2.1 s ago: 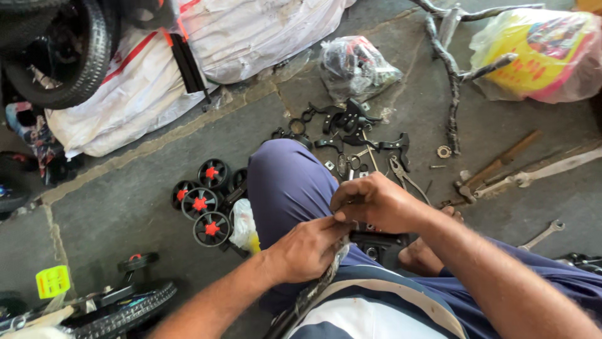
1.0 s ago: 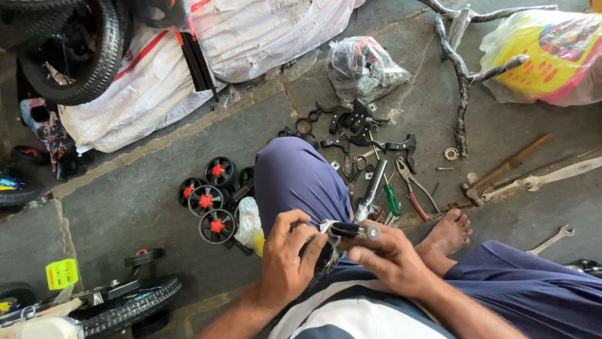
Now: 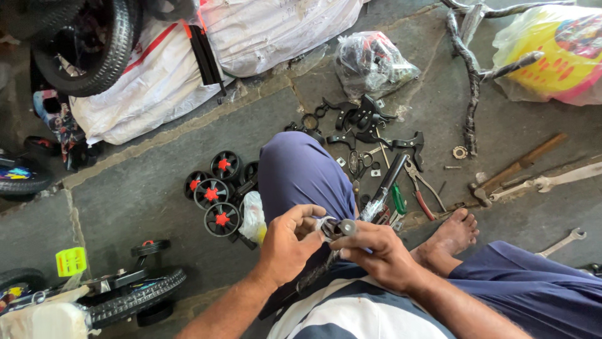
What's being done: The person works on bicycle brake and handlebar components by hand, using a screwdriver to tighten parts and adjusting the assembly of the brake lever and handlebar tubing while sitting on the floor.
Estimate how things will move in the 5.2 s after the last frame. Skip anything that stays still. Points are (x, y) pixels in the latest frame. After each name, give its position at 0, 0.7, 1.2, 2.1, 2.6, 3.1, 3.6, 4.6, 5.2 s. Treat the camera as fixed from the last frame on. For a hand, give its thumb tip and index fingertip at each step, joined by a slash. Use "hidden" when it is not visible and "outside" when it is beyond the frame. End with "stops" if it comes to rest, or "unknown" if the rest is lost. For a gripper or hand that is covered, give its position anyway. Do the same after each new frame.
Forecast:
black handlebar with stem: (334, 232) (338, 229) (339, 233) (396, 180) (412, 165) (413, 161) (412, 163) (397, 151) (415, 165)
strip of clear plastic wrap: hidden hidden hidden hidden (423, 168) (421, 159) (417, 165) (413, 159) (427, 174)
left hand: (324, 232)/(325, 218) (319, 215)/(326, 208) (326, 209)/(327, 213) (401, 229)/(381, 159) (419, 155)/(420, 153) (423, 169)/(436, 161) (427, 167)/(406, 167) (404, 152)/(415, 147) (426, 171)/(424, 160)
right hand: (342, 256)/(334, 249) (341, 241)/(342, 215) (330, 244)/(333, 217) (426, 177)/(420, 161) (432, 178)/(433, 169) (427, 180)/(417, 185) (476, 198)/(494, 154) (488, 177)/(483, 190) (429, 193)/(435, 189)

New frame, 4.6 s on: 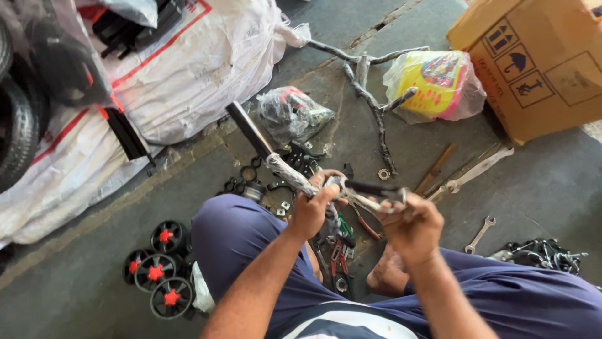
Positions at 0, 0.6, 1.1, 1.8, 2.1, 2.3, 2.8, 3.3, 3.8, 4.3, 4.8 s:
black handlebar with stem: (331, 188) (349, 198) (342, 194) (311, 217) (253, 272) (246, 293) (260, 291) (275, 293) (281, 291) (262, 280) (279, 274)
strip of clear plastic wrap: (346, 192) (361, 204) (355, 199) (311, 205) (255, 253) (239, 272) (258, 283) (268, 269) (281, 263) (287, 275) (294, 288)
left hand: (336, 188)/(345, 181) (359, 202)/(355, 191) (343, 185)/(353, 181) (285, 195)/(318, 192) (265, 279)/(258, 256) (264, 338)/(243, 319) (246, 285)/(240, 292) (268, 300)/(264, 292) (287, 318)/(281, 307) (296, 301)/(290, 288) (288, 282)/(282, 277)
right hand: (409, 194)/(408, 208) (367, 220)/(371, 215) (400, 190)/(392, 194) (321, 220)/(319, 218) (266, 268)/(263, 267) (254, 283)/(257, 280) (266, 290)/(268, 285) (289, 277)/(286, 274) (282, 239)/(282, 229) (282, 305)/(268, 293) (341, 291)/(337, 282)

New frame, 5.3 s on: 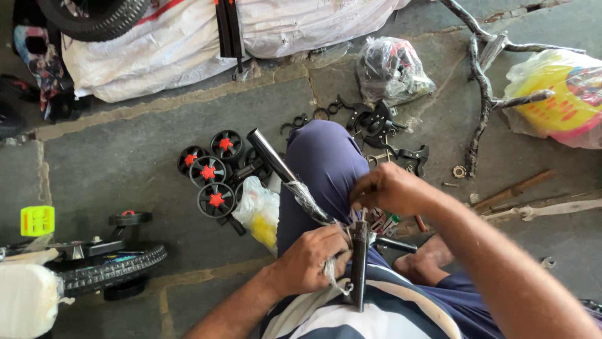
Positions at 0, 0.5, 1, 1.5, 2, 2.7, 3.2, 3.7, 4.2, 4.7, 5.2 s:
black handlebar with stem: (348, 239) (347, 213) (361, 220) (356, 207) (349, 201) (340, 203) (341, 198) (345, 183) (339, 203) (339, 214) (337, 218)
strip of clear plastic wrap: (333, 269) (350, 228) (357, 226) (354, 214) (345, 205) (339, 204) (343, 199) (342, 206) (340, 213) (346, 220) (335, 210)
left hand: (347, 257)/(344, 252) (357, 221)/(356, 216) (365, 217)/(357, 219) (355, 206)/(349, 216) (344, 208)/(344, 203) (343, 221)/(341, 208) (334, 217)/(345, 204) (324, 161)/(329, 156) (342, 218)/(337, 205) (347, 212)/(343, 205) (336, 213)/(329, 205)
right hand: (357, 205)/(351, 199) (372, 250)/(362, 225) (379, 267)/(379, 239) (377, 264)/(370, 247) (360, 218)/(358, 212) (355, 211)/(350, 200) (353, 202)/(351, 197) unknown

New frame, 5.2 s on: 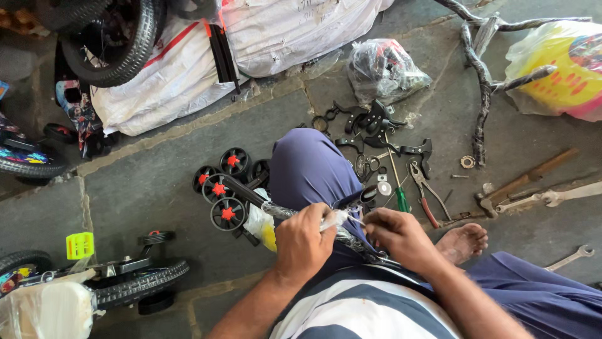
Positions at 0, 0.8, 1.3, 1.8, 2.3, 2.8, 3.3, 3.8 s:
strip of clear plastic wrap: (337, 218) (338, 220) (344, 221) (341, 225) (341, 233) (344, 230) (339, 236) (336, 224)
left hand: (335, 222)/(328, 214) (336, 220)/(339, 204) (334, 228)/(341, 211) (332, 219)/(338, 206) (334, 234)/(345, 215) (341, 227)/(339, 215) (327, 224)/(325, 210) (326, 209)/(320, 198)
right hand: (371, 226)/(366, 222) (350, 219)/(349, 216) (354, 216)/(353, 208) (355, 221)/(351, 214) (354, 223)/(350, 217) (366, 224)/(361, 215) (383, 217)/(380, 213) (362, 216)/(359, 216)

